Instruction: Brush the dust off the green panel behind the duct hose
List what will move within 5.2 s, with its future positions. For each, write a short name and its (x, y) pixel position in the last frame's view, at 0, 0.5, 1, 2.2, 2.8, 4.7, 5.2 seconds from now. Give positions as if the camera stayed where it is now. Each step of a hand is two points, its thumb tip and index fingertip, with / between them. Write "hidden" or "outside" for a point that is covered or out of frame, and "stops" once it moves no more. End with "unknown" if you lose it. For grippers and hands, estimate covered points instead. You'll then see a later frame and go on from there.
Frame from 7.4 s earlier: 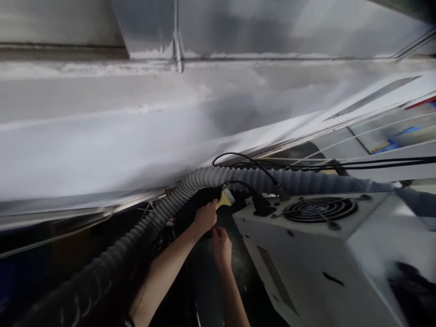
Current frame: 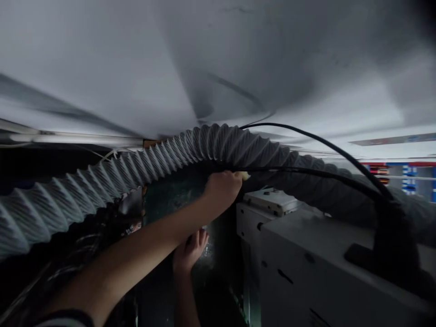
small paintbrush with yellow handle: hidden (221, 215) (232, 194) (218, 180) (217, 207) (209, 285) (201, 295)
right hand: (189, 233)/(187, 233) (186, 252)/(188, 239) (155, 303)/(144, 309) (217, 204)/(222, 187) (212, 238)/(221, 220) (205, 317)/(212, 292) outside/(201, 307)

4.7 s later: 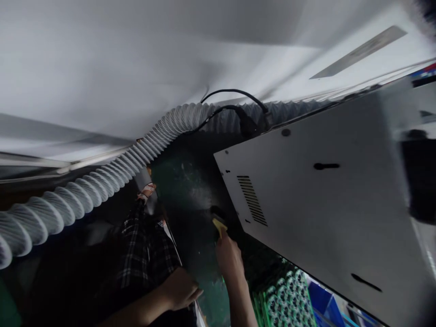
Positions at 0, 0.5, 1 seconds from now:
left hand: (200, 293)/(192, 295) (196, 299)/(189, 299) (189, 293)/(184, 296)
right hand: (220, 236)/(223, 225) (217, 244)/(215, 232) (229, 231)/(228, 227)

